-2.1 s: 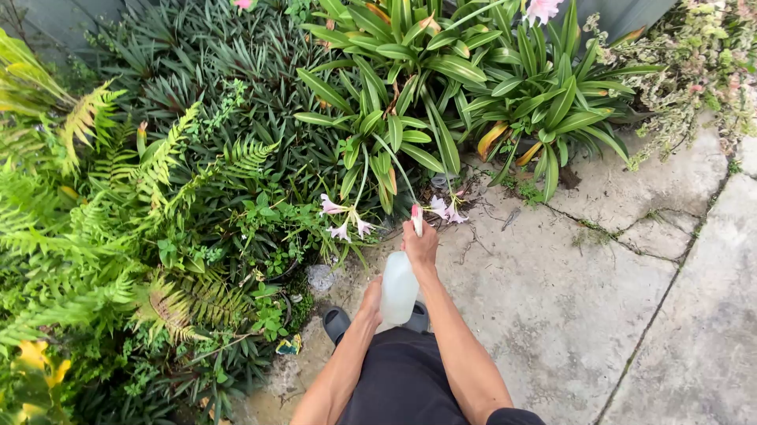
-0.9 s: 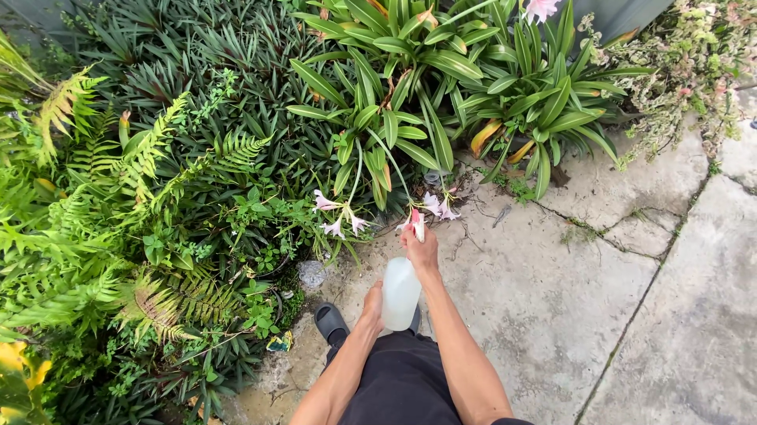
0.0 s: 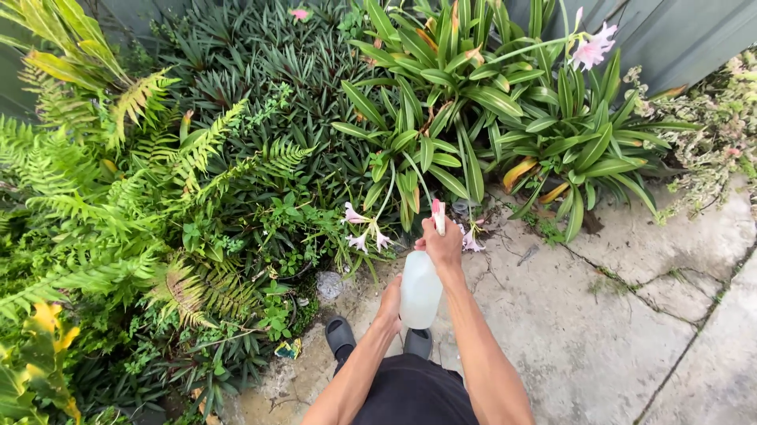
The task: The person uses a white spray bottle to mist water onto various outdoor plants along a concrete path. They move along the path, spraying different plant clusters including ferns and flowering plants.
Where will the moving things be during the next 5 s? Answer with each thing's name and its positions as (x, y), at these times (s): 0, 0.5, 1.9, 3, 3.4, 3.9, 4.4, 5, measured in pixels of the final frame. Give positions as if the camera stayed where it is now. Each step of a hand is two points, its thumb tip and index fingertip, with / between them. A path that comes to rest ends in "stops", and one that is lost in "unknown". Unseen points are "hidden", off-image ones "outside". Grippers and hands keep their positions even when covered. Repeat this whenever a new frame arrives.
white spray bottle with pink nozzle: (422, 277) (429, 253) (396, 277) (422, 299) (428, 308) (425, 310) stops
left hand: (403, 271)/(406, 275) (406, 250)/(414, 260) (376, 274)/(388, 286) (401, 302)/(415, 308) (408, 311)/(420, 311) (407, 308)/(414, 316) (403, 307)/(409, 316) (402, 306)/(408, 315)
right hand: (422, 222)/(422, 229) (425, 193)/(425, 202) (390, 228)/(388, 232) (417, 246)/(414, 257) (421, 256)/(420, 267) (412, 261)/(412, 270) stops

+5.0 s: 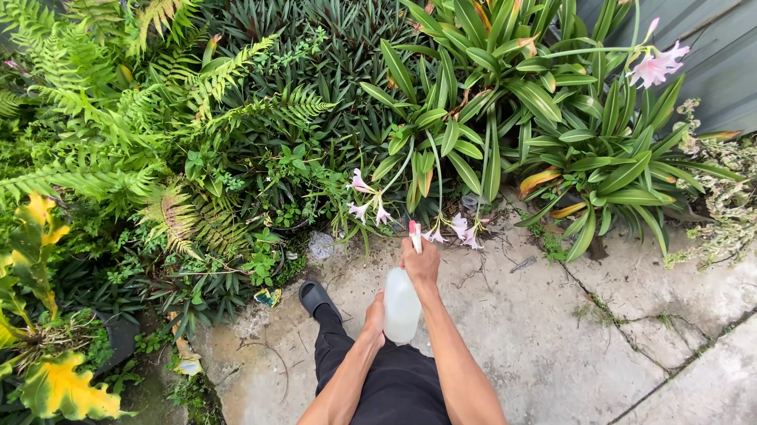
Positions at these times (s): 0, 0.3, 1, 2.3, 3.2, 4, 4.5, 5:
white spray bottle with pink nozzle: (403, 293) (404, 293) (404, 295) (373, 314) (331, 324) (328, 326) (324, 329) (332, 331)
left hand: (385, 287)/(389, 297) (385, 287)/(388, 297) (387, 286)/(389, 298) (354, 306)/(361, 313) (318, 312)/(327, 324) (315, 315)/(321, 324) (311, 315)/(311, 326) (319, 320)/(325, 333)
right hand: (403, 243)/(401, 252) (402, 242)/(400, 245) (405, 245)/(404, 253) (377, 265)/(374, 278) (335, 274)/(332, 288) (327, 275)/(324, 282) (325, 281)/(321, 288) (339, 282)/(336, 286)

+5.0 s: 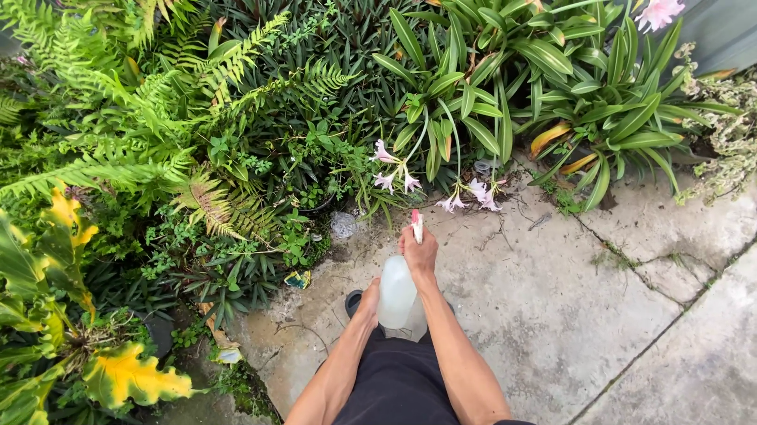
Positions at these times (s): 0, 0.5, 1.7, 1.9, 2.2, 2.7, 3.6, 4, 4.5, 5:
white spray bottle with pink nozzle: (399, 280) (438, 288) (458, 278) (451, 277) (450, 278) (448, 277) (417, 270) (395, 270) (389, 260) (415, 225)
left hand: (383, 272)/(385, 287) (425, 280)/(426, 292) (435, 269)/(432, 282) (427, 269)/(426, 281) (427, 269)/(427, 281) (425, 269)/(421, 282) (392, 266)/(405, 273) (371, 265)/(382, 273) (365, 255)/(375, 263) (396, 228)/(405, 235)
right hand: (403, 230)/(400, 235) (448, 237)/(445, 250) (469, 227)/(467, 228) (465, 227)/(461, 237) (460, 228)/(460, 230) (459, 226)/(457, 226) (418, 217)/(417, 227) (387, 218)/(388, 218) (381, 204)/(379, 211) (400, 170)/(401, 179)

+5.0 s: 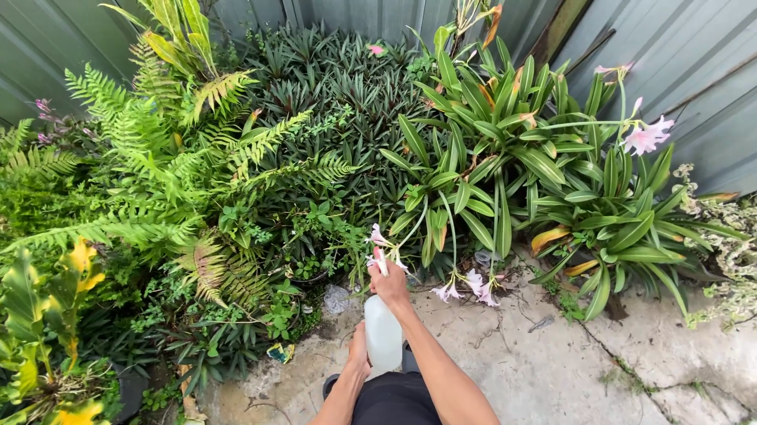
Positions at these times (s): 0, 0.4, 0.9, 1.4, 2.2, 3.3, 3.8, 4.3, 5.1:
white spray bottle with pink nozzle: (382, 321) (403, 306) (403, 315) (391, 319) (288, 332) (160, 312) (161, 315) (154, 357) outside
left hand: (367, 320)/(376, 329) (385, 310)/(396, 317) (382, 326)/(395, 328) (369, 331)/(383, 335) (271, 346)/(282, 336) (209, 314)/(164, 319) (211, 306)/(167, 335) (199, 339)/(163, 382) outside
right hand: (369, 267)/(369, 275) (385, 257)/(385, 261) (382, 268)/(380, 269) (368, 273)/(366, 273) (243, 307)/(246, 306) (77, 294)/(77, 286) (83, 313)/(66, 307) (69, 365)/(74, 365) outside

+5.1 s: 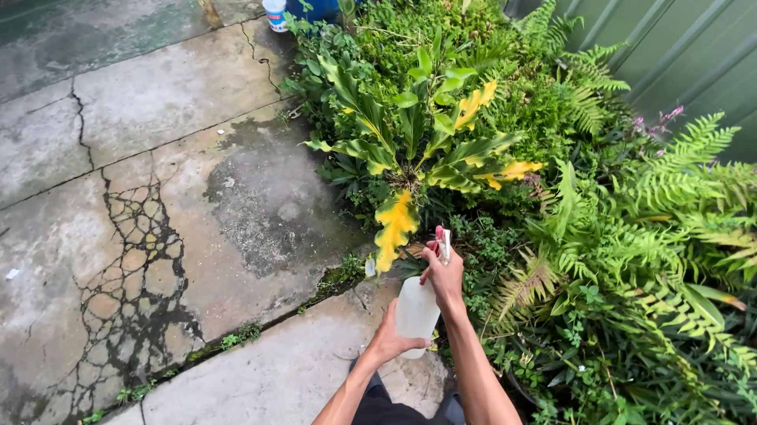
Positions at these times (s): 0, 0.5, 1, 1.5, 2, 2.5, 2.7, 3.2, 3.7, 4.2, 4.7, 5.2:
white spray bottle with pink nozzle: (419, 303) (387, 300) (391, 286) (407, 238) (392, 222) (325, 196) (308, 188) (298, 154) (299, 118) (279, 103) (235, 78) (219, 68)
left hand: (429, 341)/(405, 300) (394, 338)/(374, 295) (397, 322)/(376, 282) (413, 268)/(392, 240) (397, 251)/(385, 226) (322, 221)/(326, 198) (302, 216)/(308, 193) (295, 183)/(300, 165) (295, 141)/(298, 129) (271, 124)/(280, 117) (225, 95)/(242, 91) (213, 91)/(229, 86)
right hand: (424, 251)/(424, 248) (396, 248)/(396, 251) (400, 235)/(399, 237) (416, 192)/(413, 191) (402, 178)/(402, 181) (340, 155)/(342, 159) (322, 147)/(324, 149) (311, 105)/(313, 116) (310, 71)/(315, 82) (290, 62)/(295, 69) (251, 41)/(261, 49) (227, 27)/(239, 31)

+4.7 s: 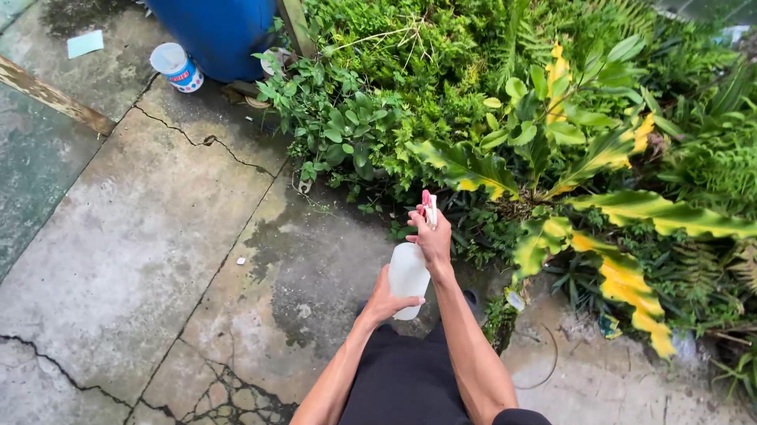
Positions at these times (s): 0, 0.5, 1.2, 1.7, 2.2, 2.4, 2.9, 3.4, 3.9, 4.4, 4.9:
white spray bottle with pink nozzle: (410, 269) (379, 270) (362, 238) (338, 163) (349, 122) (349, 110) (340, 92) (356, 87) (398, 108) (386, 82) (391, 51)
left hand: (423, 303)/(397, 266) (395, 305)/(371, 268) (380, 270)/(355, 238) (353, 192)/(329, 170) (327, 120)/(354, 135) (336, 110)/(358, 119) (323, 94)/(337, 112) (343, 91)/(356, 105) (370, 106)/(389, 127) (358, 76)/(384, 97) (370, 46)/(395, 69)
right hand: (412, 213)/(416, 210) (371, 216)/(376, 206) (349, 189)/(350, 177) (336, 115)/(331, 108) (358, 70)/(355, 59) (358, 58)/(360, 45) (360, 34)/(361, 27) (371, 23)/(371, 14) (419, 46)/(420, 36) (408, 24)/(414, 14) outside

